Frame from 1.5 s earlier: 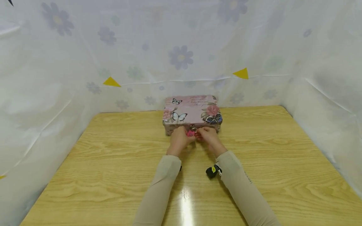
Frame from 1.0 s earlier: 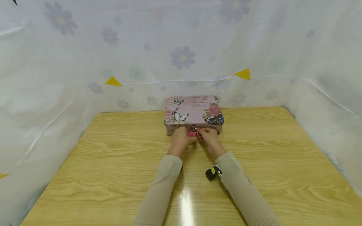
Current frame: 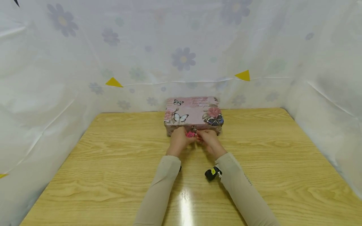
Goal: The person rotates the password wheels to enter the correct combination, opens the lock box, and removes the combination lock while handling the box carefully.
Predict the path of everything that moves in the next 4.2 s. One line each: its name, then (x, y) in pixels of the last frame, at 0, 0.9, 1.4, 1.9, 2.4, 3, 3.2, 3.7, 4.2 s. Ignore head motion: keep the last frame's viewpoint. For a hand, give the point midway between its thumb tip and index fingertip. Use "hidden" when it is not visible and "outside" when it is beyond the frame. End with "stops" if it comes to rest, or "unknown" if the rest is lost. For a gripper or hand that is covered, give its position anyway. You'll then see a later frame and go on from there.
pink combination padlock: (191, 134) (193, 134) (194, 132) (195, 132) (195, 133) (194, 132) (194, 129) (192, 126) (192, 125)
left hand: (193, 138) (193, 138) (194, 136) (196, 136) (196, 136) (195, 135) (195, 133) (194, 129) (194, 128)
right hand: (198, 132) (200, 133) (202, 129) (203, 131) (203, 131) (202, 129) (201, 126) (198, 123) (198, 122)

